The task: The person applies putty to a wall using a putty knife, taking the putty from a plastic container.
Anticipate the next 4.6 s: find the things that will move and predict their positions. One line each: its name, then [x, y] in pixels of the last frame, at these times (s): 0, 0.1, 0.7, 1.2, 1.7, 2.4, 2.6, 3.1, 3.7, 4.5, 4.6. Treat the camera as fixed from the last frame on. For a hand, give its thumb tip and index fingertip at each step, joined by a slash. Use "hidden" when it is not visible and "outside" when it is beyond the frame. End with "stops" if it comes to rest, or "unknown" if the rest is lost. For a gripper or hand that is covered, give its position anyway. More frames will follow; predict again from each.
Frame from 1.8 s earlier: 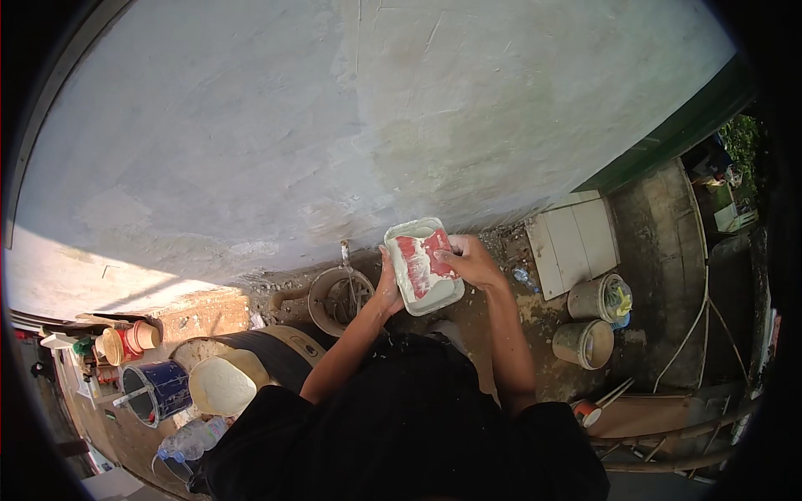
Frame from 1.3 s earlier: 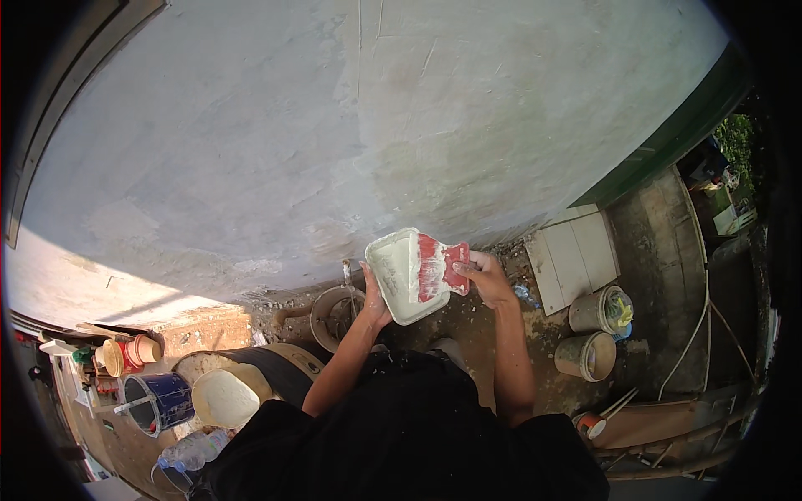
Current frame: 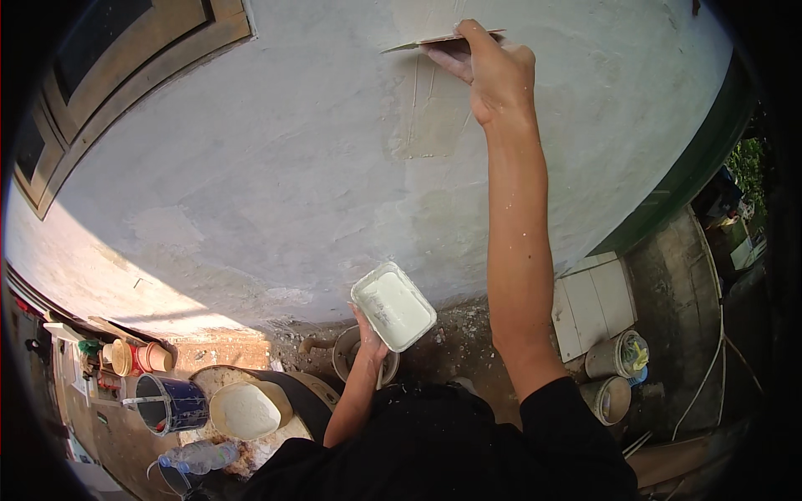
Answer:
white rectangular plastic putty container: [393, 306] [394, 306] [398, 306] [401, 306] [403, 308] [415, 309] [420, 311] [437, 318] stops
red putty knife: [441, 41] [462, 60] [429, 151] [461, 12] [425, 98] [486, 253] [473, 306] [457, 311] [453, 312] stops
left hand: [349, 304]/[382, 286] [349, 304]/[383, 287] [354, 301]/[389, 284] [358, 300]/[393, 284] [359, 300]/[395, 284] [370, 303]/[406, 290] [377, 301]/[417, 289] [396, 302]/[438, 296] unknown
right hand: [458, 27]/[451, 31] [485, 57]/[480, 58] [455, 153]/[446, 146] [496, 19]/[486, 3] [427, 137]/[427, 130] [501, 259]/[496, 255] [487, 301]/[483, 299] [465, 310]/[467, 308] [460, 310]/[465, 309] [456, 307]/[451, 307] [457, 306]/[452, 305]

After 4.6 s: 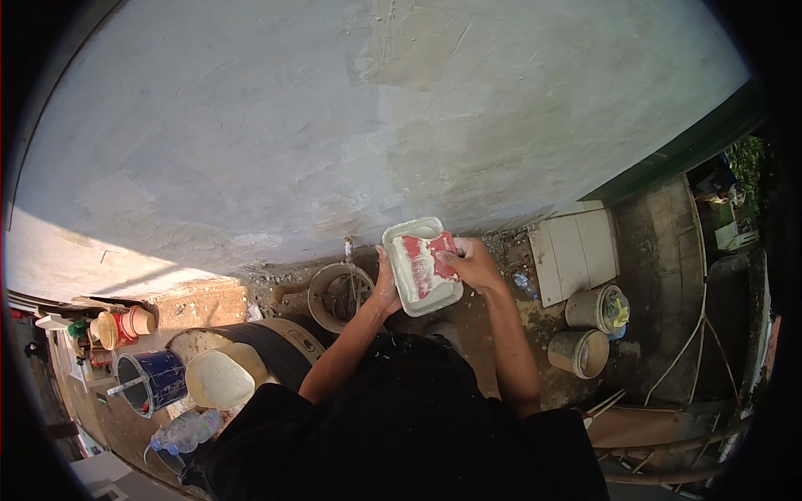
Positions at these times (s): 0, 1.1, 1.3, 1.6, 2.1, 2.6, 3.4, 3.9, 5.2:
white rectangular plastic putty container: [422, 266] [422, 265] [421, 263] [418, 255] [402, 246] [392, 250] [376, 255] hidden hidden
red putty knife: [430, 261] [421, 259] [424, 256] [436, 249] [430, 161] [404, 1] outside [405, 41] outside
left hand: [376, 245]/[422, 239] [376, 243]/[420, 238] [375, 242]/[419, 237] [367, 236]/[421, 229] [350, 234]/[397, 220] unknown
right hand: [440, 255]/[435, 254] [430, 253]/[426, 252] [435, 250]/[430, 249] [448, 242]/[442, 239] [443, 171]/[444, 162] outside outside [404, 83]/[399, 68] outside

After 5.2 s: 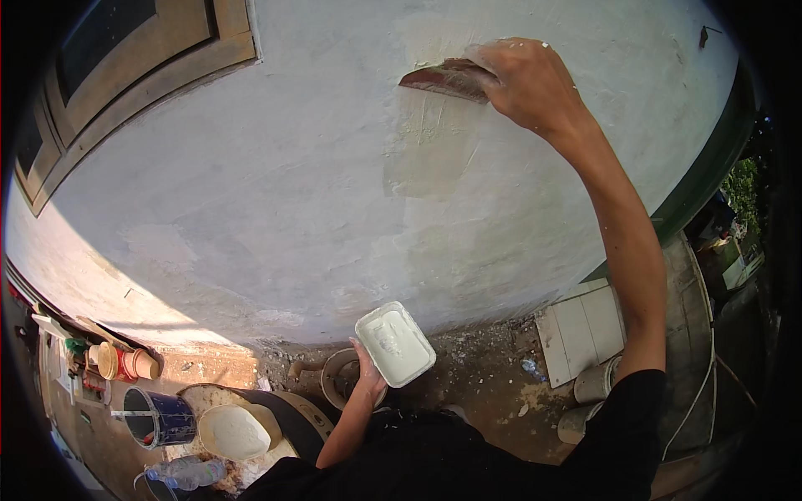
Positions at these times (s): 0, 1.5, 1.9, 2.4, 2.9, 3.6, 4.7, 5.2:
white rectangular plastic putty container: hidden hidden [398, 346] [390, 348] [424, 367] [503, 437] [513, 463] [513, 468]
red putty knife: [451, 78] [469, 206] [443, 117] [517, 39] [517, 346] [532, 439] [527, 462] [534, 461]
right hand: [483, 71]/[479, 58] [478, 221]/[480, 221] [476, 105]/[469, 102] [572, 33]/[578, 27] [529, 351]/[526, 342] [541, 438]/[538, 431] [528, 463]/[533, 456] [537, 459]/[540, 455]

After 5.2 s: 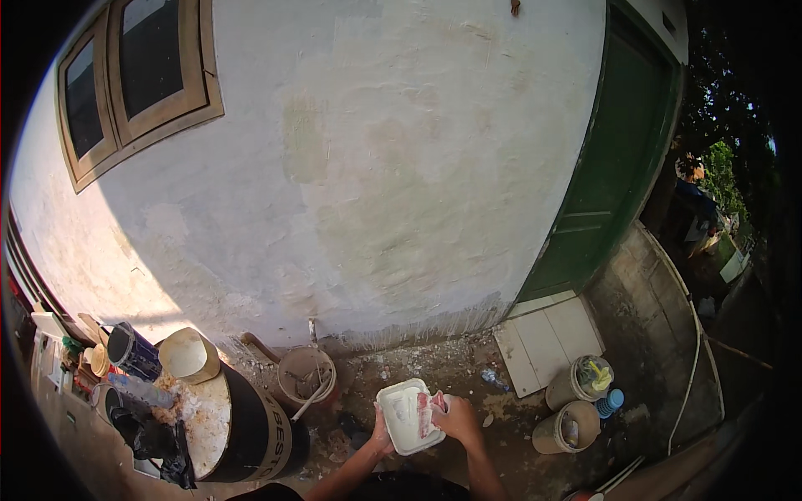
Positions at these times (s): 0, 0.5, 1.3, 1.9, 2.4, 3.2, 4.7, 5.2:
red putty knife: [431, 411] [411, 420] [410, 424] [407, 426] [421, 418] [435, 416] stops
right hand: [433, 407]/[440, 407] [415, 418]/[421, 415] [416, 420]/[422, 419] [410, 423]/[417, 422] [427, 414]/[434, 413] [438, 412]/[448, 416] [434, 411]/[445, 416] [430, 408]/[440, 412]

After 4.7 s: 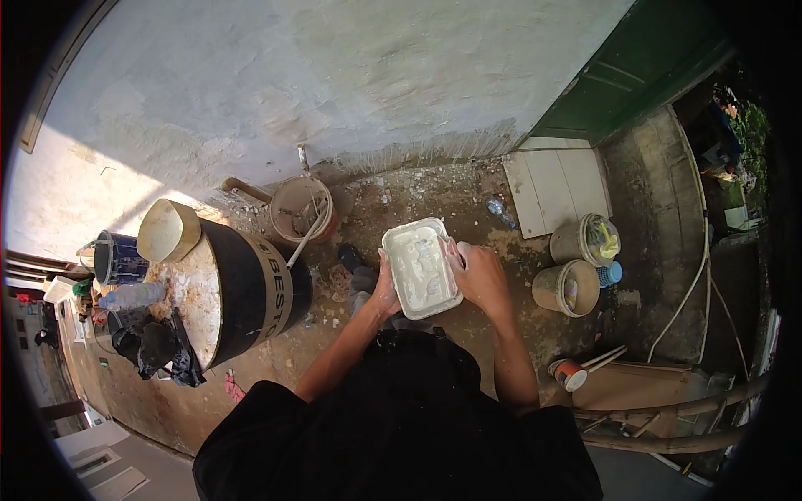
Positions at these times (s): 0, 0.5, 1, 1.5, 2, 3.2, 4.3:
red putty knife: [452, 259] [450, 255] [454, 251] [417, 260] [441, 236] [441, 239] [442, 249]
right hand: [450, 254]/[462, 261] [444, 250]/[457, 256] [453, 245]/[464, 250] [423, 273]/[423, 268] [443, 239]/[450, 238] [451, 226]/[458, 232] [449, 237]/[451, 241]

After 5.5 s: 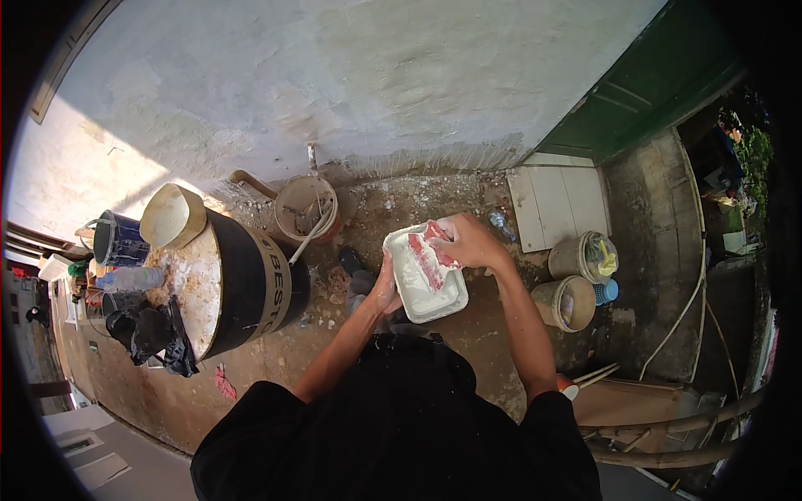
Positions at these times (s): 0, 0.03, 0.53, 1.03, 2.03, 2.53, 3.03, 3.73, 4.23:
right hand: [435, 243]/[444, 243] [434, 243]/[443, 243] [424, 260]/[434, 256] [425, 248]/[432, 244] [416, 260]/[427, 260] [430, 257]/[440, 256] [419, 269]/[431, 265] [422, 268]/[434, 264] [424, 264]/[438, 268]

